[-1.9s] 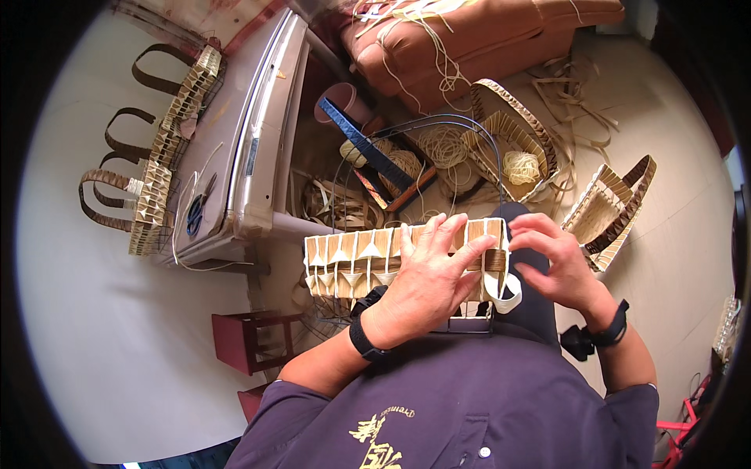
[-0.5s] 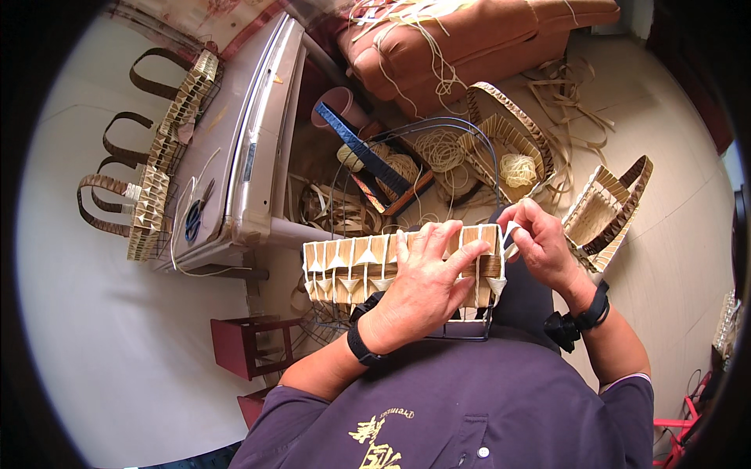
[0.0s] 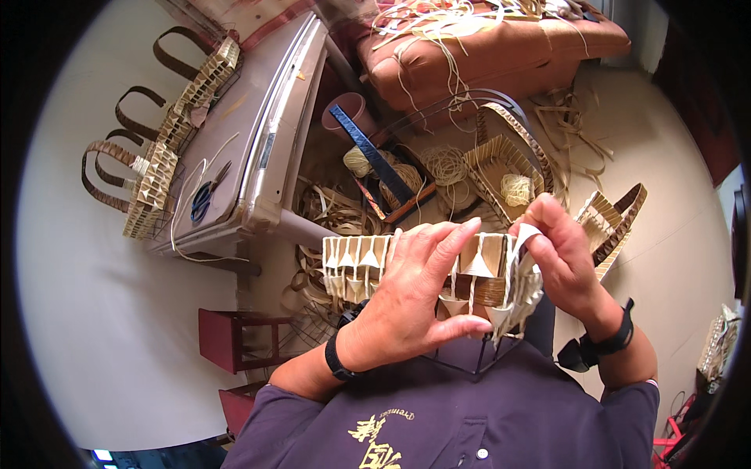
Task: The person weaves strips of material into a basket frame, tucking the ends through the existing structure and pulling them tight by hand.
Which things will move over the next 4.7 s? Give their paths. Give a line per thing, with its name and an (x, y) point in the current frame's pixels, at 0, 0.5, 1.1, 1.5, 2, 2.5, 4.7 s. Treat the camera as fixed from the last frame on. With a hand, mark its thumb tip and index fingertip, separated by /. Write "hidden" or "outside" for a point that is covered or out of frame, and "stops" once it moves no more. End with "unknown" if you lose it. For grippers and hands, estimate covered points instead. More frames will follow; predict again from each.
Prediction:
partly woven wire basket frame: (432, 276) (473, 290) (480, 272) (485, 272) (488, 267) (483, 272) (496, 267)
cream weaving strip: (520, 240) (492, 258) (490, 258) (489, 280) (479, 301) (493, 298) (505, 290)
left hand: (494, 332)/(485, 231) (491, 318)/(496, 255) (488, 292)/(497, 226) (486, 292)/(504, 227) (477, 293)/(502, 248) (470, 291)/(504, 261) (494, 293)/(516, 255)
right hand: (535, 243)/(532, 244) (507, 259)/(510, 247) (509, 314)/(504, 292) (509, 327)/(504, 306) (505, 344)/(496, 326) (522, 268)/(516, 258) (524, 332)/(511, 320)

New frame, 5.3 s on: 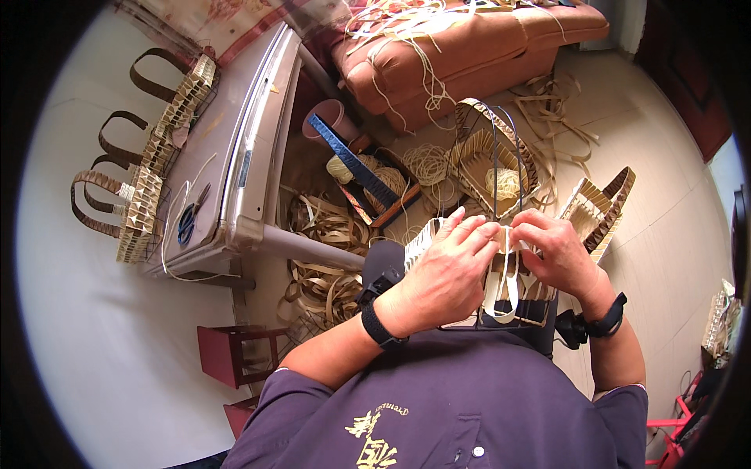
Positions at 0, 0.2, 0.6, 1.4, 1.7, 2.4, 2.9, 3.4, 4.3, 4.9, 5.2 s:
cream weaving strip: (506, 299) (509, 287) (519, 234) (517, 219) (516, 222) (512, 280) (510, 288) (509, 295) (533, 227) (547, 208) (543, 214)
left hand: (483, 288)/(510, 253) (483, 300)/(517, 263) (502, 312)/(513, 271) (499, 296)/(516, 254) (504, 294)/(509, 239) (505, 292)/(517, 244) (502, 290)/(523, 247) (499, 285)/(523, 255) (504, 304)/(520, 255) (504, 302)/(520, 254) (503, 310)/(533, 281)
right hand: (535, 255)/(526, 245) (537, 247)/(530, 236) (535, 231)/(536, 224) (536, 287)/(538, 277) (530, 293)/(534, 281) (529, 316)/(528, 304) (525, 326)/(520, 316) (531, 331)/(529, 321) (548, 231)/(550, 221) (568, 216)/(574, 211) (545, 288)/(549, 277)

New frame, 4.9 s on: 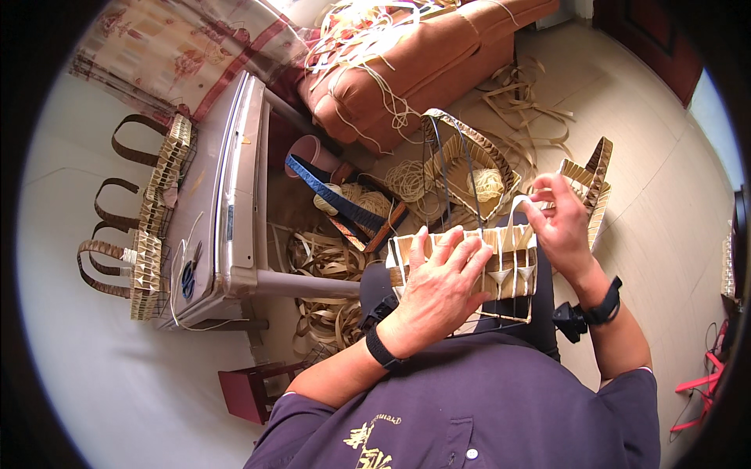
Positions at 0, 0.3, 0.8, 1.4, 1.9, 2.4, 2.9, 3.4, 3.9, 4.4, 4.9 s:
partly woven wire basket frame: (465, 269) (466, 270) (466, 271) (466, 270) (466, 268) (467, 269) (468, 268) (417, 281) (387, 295) (382, 295) (380, 296)
cream weaving strip: (516, 206) (514, 212) (517, 231) (517, 254) (522, 282) (518, 286) (537, 294) (455, 317) (435, 325) (432, 325) (438, 302)
left hand: (492, 307)/(497, 258) (492, 315)/(516, 282) (491, 325)/(512, 292) (491, 320)/(510, 289) (492, 317)/(510, 289) (494, 313)/(510, 290) (490, 317)/(508, 288) (435, 307)/(437, 272) (453, 291)/(433, 251) (458, 348)/(438, 329) (449, 342)/(446, 336)
right hand: (539, 209)/(544, 202) (531, 285)/(532, 274) (536, 300)/(535, 288) (533, 302)/(536, 297) (544, 309)/(542, 299) (543, 332)/(536, 325) (544, 220)/(525, 226) (479, 235)/(475, 252) (455, 277)/(446, 264) (452, 261)/(441, 259) (448, 257)/(431, 252)

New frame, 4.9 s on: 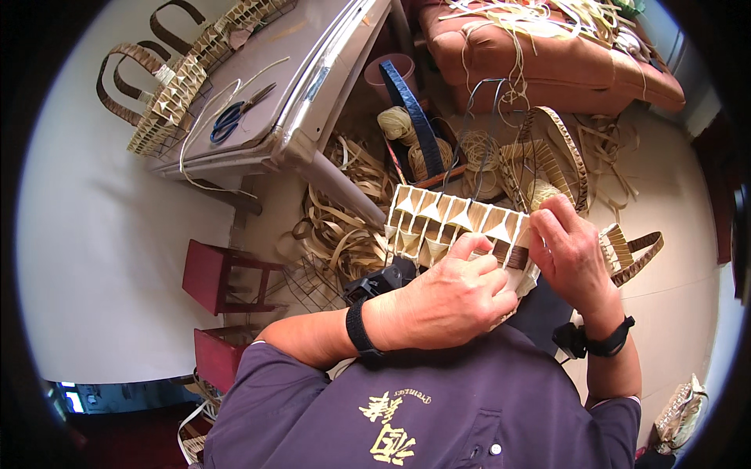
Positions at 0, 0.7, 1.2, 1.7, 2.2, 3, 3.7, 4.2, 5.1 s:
partly woven wire basket frame: (462, 239) (467, 249) (465, 251) (464, 251) (472, 251) (473, 254) (475, 254) (476, 255) (478, 248)
cream weaving strip: (516, 276) (509, 273) (537, 233) (556, 219) (544, 239) (505, 300) (508, 306) (503, 305) (513, 284)
left hand: (503, 319)/(505, 312) (506, 308)/(510, 264) (502, 323)/(496, 302) (512, 309)/(514, 261) (511, 303)/(534, 240) (501, 299)/(530, 243) (495, 295)/(527, 242) (495, 290)/(526, 246) (497, 280)/(524, 236)
right hand: (545, 240)/(540, 228) (552, 238)/(545, 222) (555, 232)/(559, 220) (555, 219)/(565, 213) (550, 289)/(556, 277) (526, 343)/(517, 324) (524, 345)/(516, 313) (526, 347)/(502, 343) (520, 330)/(508, 305)

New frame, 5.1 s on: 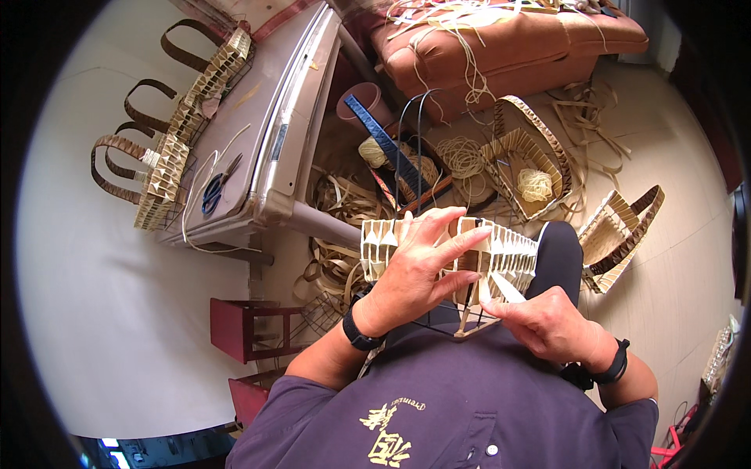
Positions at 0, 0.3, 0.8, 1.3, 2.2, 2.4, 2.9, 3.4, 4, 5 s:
cream weaving strip: (498, 290) (497, 293) (478, 313) (480, 305) (479, 262) (495, 224) (499, 212) (490, 234) (484, 298) (464, 306)
left hand: (480, 290)/(494, 241) (483, 287)/(497, 245) (476, 271)/(486, 246) (479, 279)/(485, 248) (474, 280)/(479, 251) (486, 295)/(482, 253) (479, 290)/(477, 246) (479, 293)/(476, 247) (474, 285)/(469, 241) (443, 291)/(432, 248)
right hand: (516, 332)/(495, 312) (514, 337)/(491, 325) (505, 261)/(496, 248) (509, 246)/(507, 240) (510, 237)/(518, 234) (515, 223)/(529, 226) (513, 291)/(509, 272) (504, 307)/(496, 288) (509, 329)/(492, 319) (492, 250)/(483, 243)

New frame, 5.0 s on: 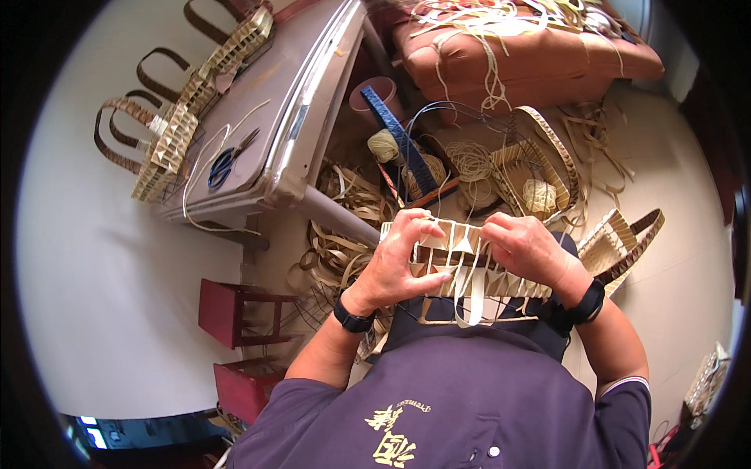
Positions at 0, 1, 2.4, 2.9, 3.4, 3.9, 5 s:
cream weaving strip: (472, 305) (467, 240) (467, 301) (475, 307) (471, 306) (487, 245) (494, 201)
left hand: (453, 288)/(448, 244) (459, 317)/(460, 279) (463, 278)/(456, 258) (464, 274)/(471, 243) (455, 278)/(482, 252) (455, 302)/(475, 274) (471, 278)/(466, 271)
right hand: (503, 252)/(496, 244) (480, 225)/(482, 234) (497, 318)/(484, 303) (506, 334)/(480, 332) (498, 247)/(494, 239) (508, 227)/(510, 222) (524, 231)/(534, 214)

